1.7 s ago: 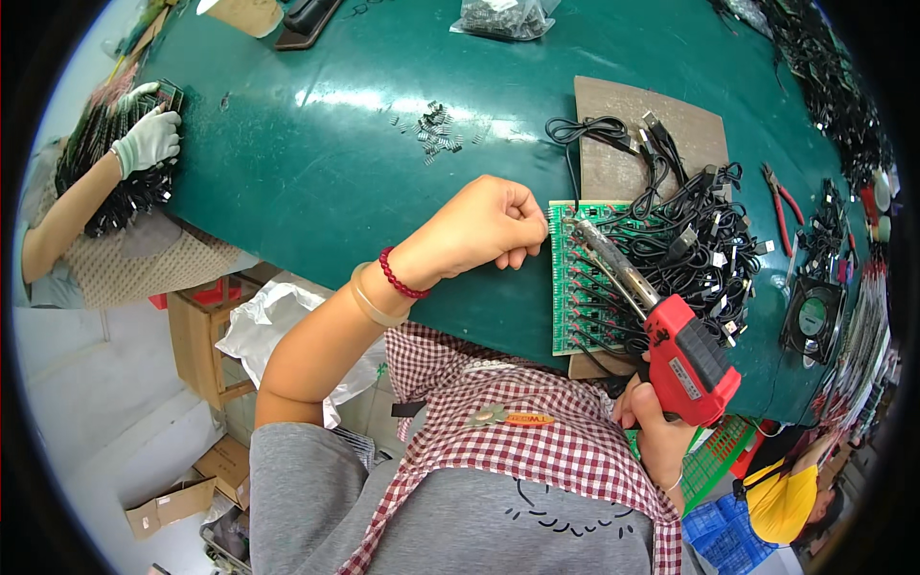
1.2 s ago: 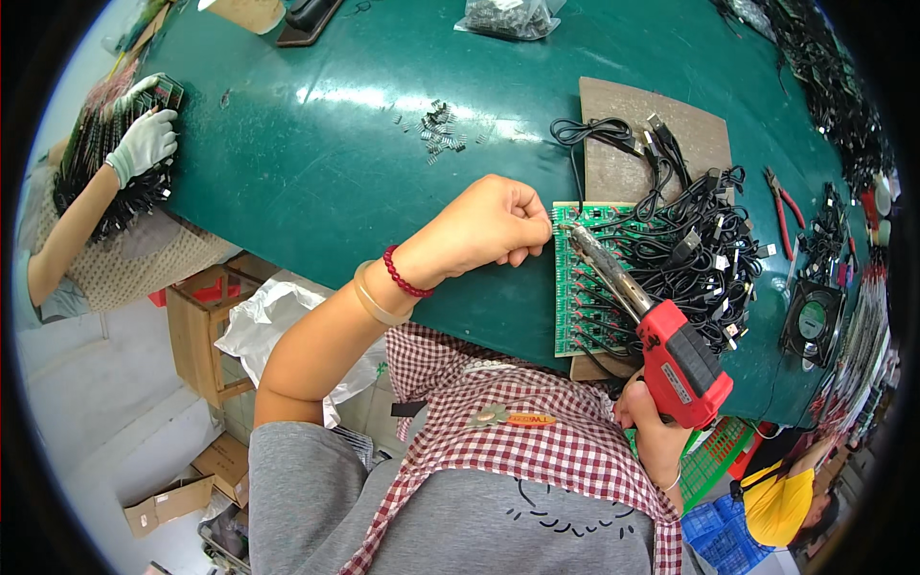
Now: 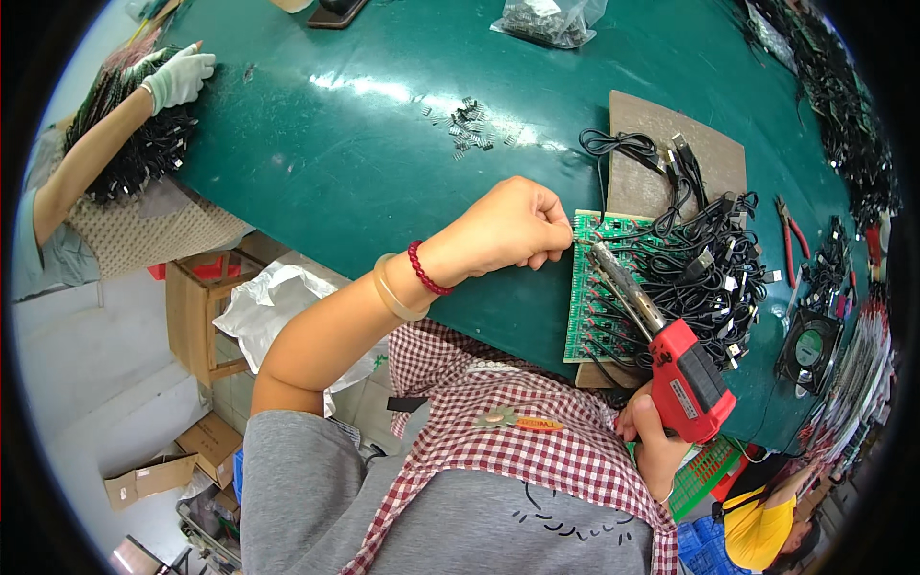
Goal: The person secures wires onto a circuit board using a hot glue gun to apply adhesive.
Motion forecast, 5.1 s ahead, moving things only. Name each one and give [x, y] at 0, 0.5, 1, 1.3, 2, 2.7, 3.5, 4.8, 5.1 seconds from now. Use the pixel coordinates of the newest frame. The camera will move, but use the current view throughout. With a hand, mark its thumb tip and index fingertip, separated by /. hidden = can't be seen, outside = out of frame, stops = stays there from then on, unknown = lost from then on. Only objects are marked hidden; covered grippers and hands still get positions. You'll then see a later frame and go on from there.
red soldering gun: [683, 364] [686, 364] [706, 365] [726, 374] [676, 359] [697, 368] [675, 369] [682, 374] [694, 375]
tiny electronic component: hidden hidden hidden hidden [608, 392] [571, 257] stops
left hand: [565, 238]/[560, 245] [566, 239]/[560, 244] [534, 181]/[521, 170] [512, 137]/[506, 133] [601, 395]/[599, 384] [566, 250]/[559, 260] stops
right hand: [635, 399]/[634, 407] [641, 399]/[652, 374] [659, 398]/[671, 371] [681, 404]/[691, 372] [610, 400]/[616, 392] [667, 403]/[665, 372] [645, 400]/[637, 403] [648, 408]/[653, 384] [656, 406]/[663, 380]

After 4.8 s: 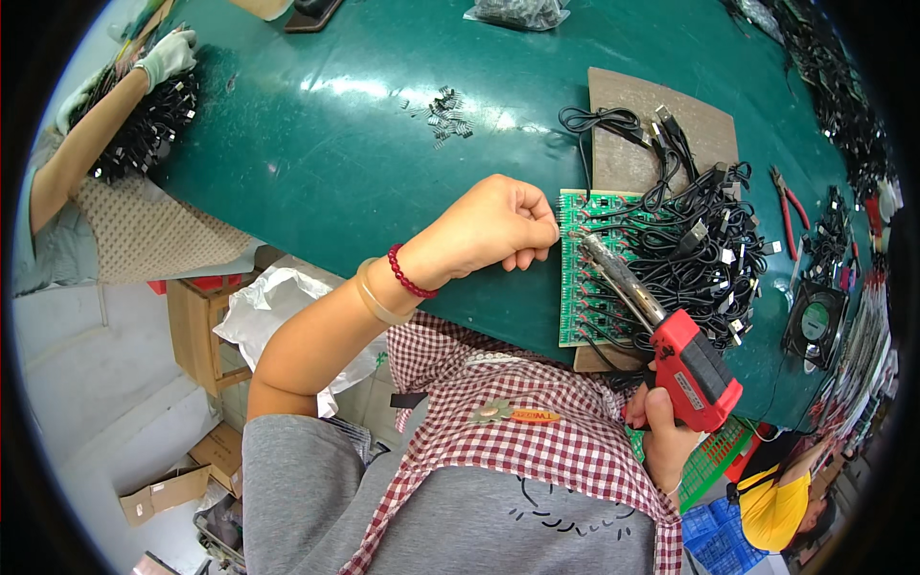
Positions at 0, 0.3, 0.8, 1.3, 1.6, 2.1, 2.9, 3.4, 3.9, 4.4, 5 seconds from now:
red soldering gun: [686, 354] [698, 354] [688, 345] [724, 354] [734, 355] [698, 344] [699, 362] [679, 360] [678, 366] stops
tiny electronic component: hidden hidden hidden hidden hidden [624, 383] [562, 249] stops
left hand: [554, 235]/[549, 242] [552, 235]/[549, 241] [555, 233]/[550, 240] [520, 194]/[514, 187] [467, 129]/[459, 124] [615, 386]/[610, 384] [553, 246]/[550, 254] stops
right hand: [653, 390]/[657, 365] [661, 387]/[667, 361] [656, 381]/[662, 357] [684, 385]/[685, 355] [701, 389]/[696, 356] [617, 398]/[633, 355] [668, 402]/[664, 364] [643, 396]/[650, 370] [639, 402]/[642, 383] [643, 401]/[637, 401] [645, 401]/[650, 374]

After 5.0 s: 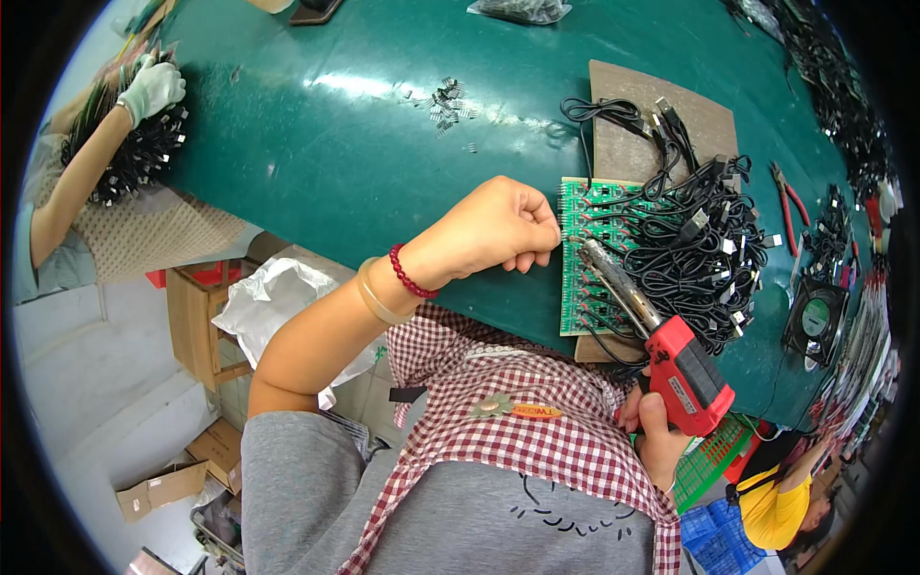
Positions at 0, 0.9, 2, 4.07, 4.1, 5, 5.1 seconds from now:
red soldering gun: [680, 361] [739, 353] [721, 363] [679, 378] [682, 379] [689, 371] [695, 376]
tiny electronic component: hidden [584, 260] [561, 265] [566, 251] [566, 251] hidden hidden
left hand: [553, 239]/[549, 246] [573, 271]/[579, 261] [556, 260]/[553, 268] [561, 251]/[549, 261] [561, 251]/[549, 261] [457, 127]/[445, 121] [444, 122]/[433, 120]
right hand: [645, 394]/[650, 368] [674, 392]/[690, 348] [668, 390]/[680, 347] [636, 410]/[634, 406] [637, 411]/[637, 401] [644, 404]/[652, 377] [654, 406]/[659, 376]

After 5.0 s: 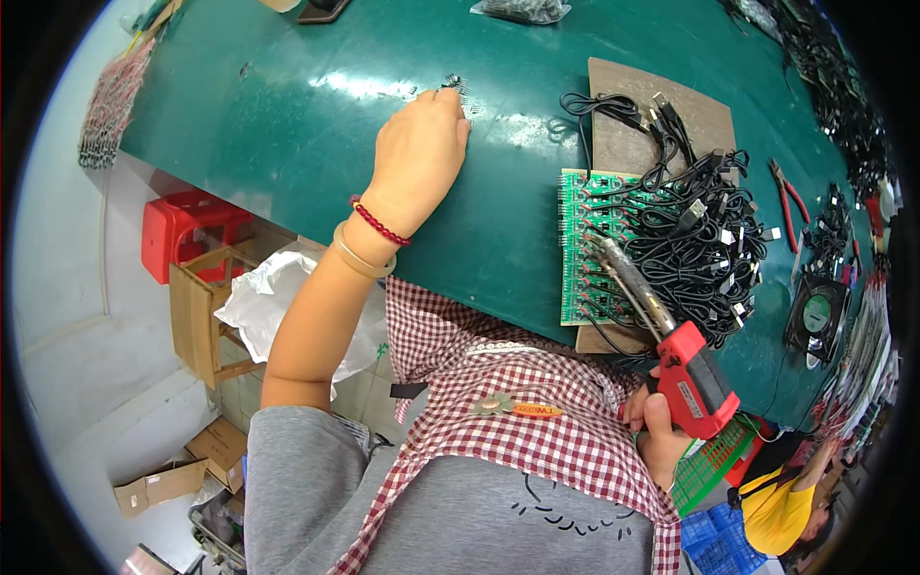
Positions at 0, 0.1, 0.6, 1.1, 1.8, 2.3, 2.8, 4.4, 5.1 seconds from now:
red soldering gun: [690, 364] [696, 368] [704, 340] [686, 341] [672, 340] [694, 379] [669, 370] [670, 377] [698, 379]
tiny electronic component: hidden hidden [597, 326] [621, 368] [601, 374] [561, 260] [565, 252] [564, 258] hidden
left hand: [461, 123]/[449, 117] [448, 118]/[437, 117] [587, 323]/[587, 320] [612, 369]/[607, 361] [591, 371]/[591, 365] [557, 255]/[549, 263] [559, 255]/[551, 261] [557, 255]/[550, 262] [500, 181]/[489, 167]
right hand: [645, 396]/[653, 370] [655, 398]/[660, 369] [627, 379]/[661, 329] [609, 380]/[640, 338] [607, 380]/[622, 352] [651, 409]/[662, 377] [628, 401]/[643, 377] [628, 406]/[644, 383] [650, 404]/[660, 380]

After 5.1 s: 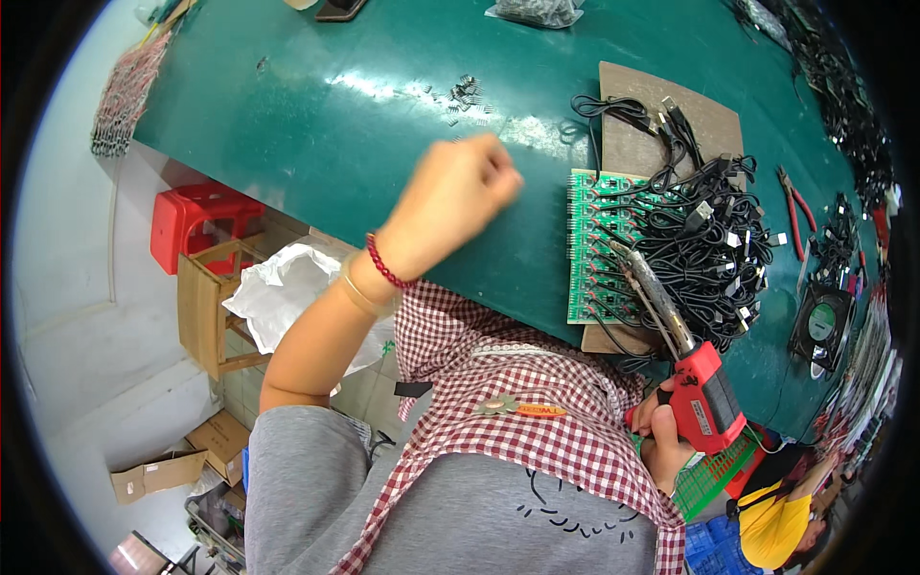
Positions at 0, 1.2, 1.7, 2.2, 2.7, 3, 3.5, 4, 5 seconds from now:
red soldering gun: [703, 382] [657, 348] [691, 386] [670, 388] [670, 392] [667, 394] [678, 396] [711, 396] [809, 468]
tiny electronic component: hidden [599, 378] [567, 270] [571, 265] [572, 266] [571, 267] [573, 268] hidden hidden
left hand: [511, 178]/[500, 165] [585, 372]/[585, 371] [560, 270]/[557, 275] [564, 266]/[559, 272] [565, 265]/[558, 272] [563, 267]/[558, 273] [566, 267]/[559, 275] [477, 122]/[462, 110] [530, 253]/[538, 251]
right hand: [654, 407]/[665, 383] [598, 390]/[622, 353] [659, 424]/[659, 380] [631, 416]/[622, 424] [628, 416]/[621, 423] [625, 419]/[620, 424] [638, 422]/[628, 428] [673, 424]/[674, 382] [795, 444]/[806, 437]

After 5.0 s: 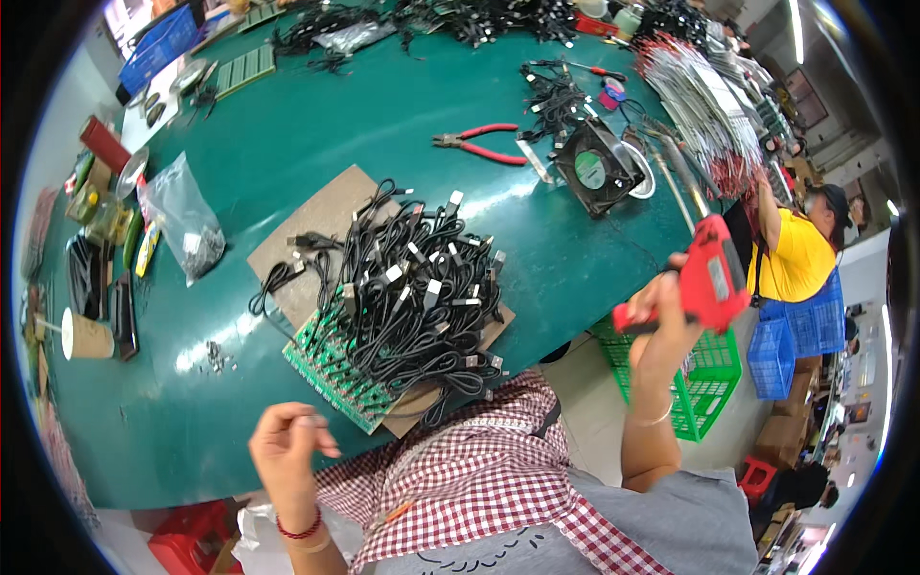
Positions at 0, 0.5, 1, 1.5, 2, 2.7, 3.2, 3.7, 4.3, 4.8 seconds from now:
red soldering gun: [710, 266] [467, 380] [459, 384] [516, 385] [515, 388] [516, 391] [517, 389] [501, 383] [480, 375] [512, 342]
tiny electronic component: hidden [444, 445] [436, 445] [362, 400] [360, 399] [360, 399] [361, 399] [359, 397] hidden hidden
left hand: [306, 416]/[309, 411] [428, 450]/[428, 443] [417, 453]/[415, 447] [356, 404]/[360, 411] [357, 405]/[360, 411] unknown
right hand: [666, 278]/[676, 256] [457, 447]/[446, 424] [452, 440]/[447, 425] [509, 432]/[515, 434] [506, 436]/[511, 436] [506, 439]/[513, 443] [511, 430]/[516, 438] unknown

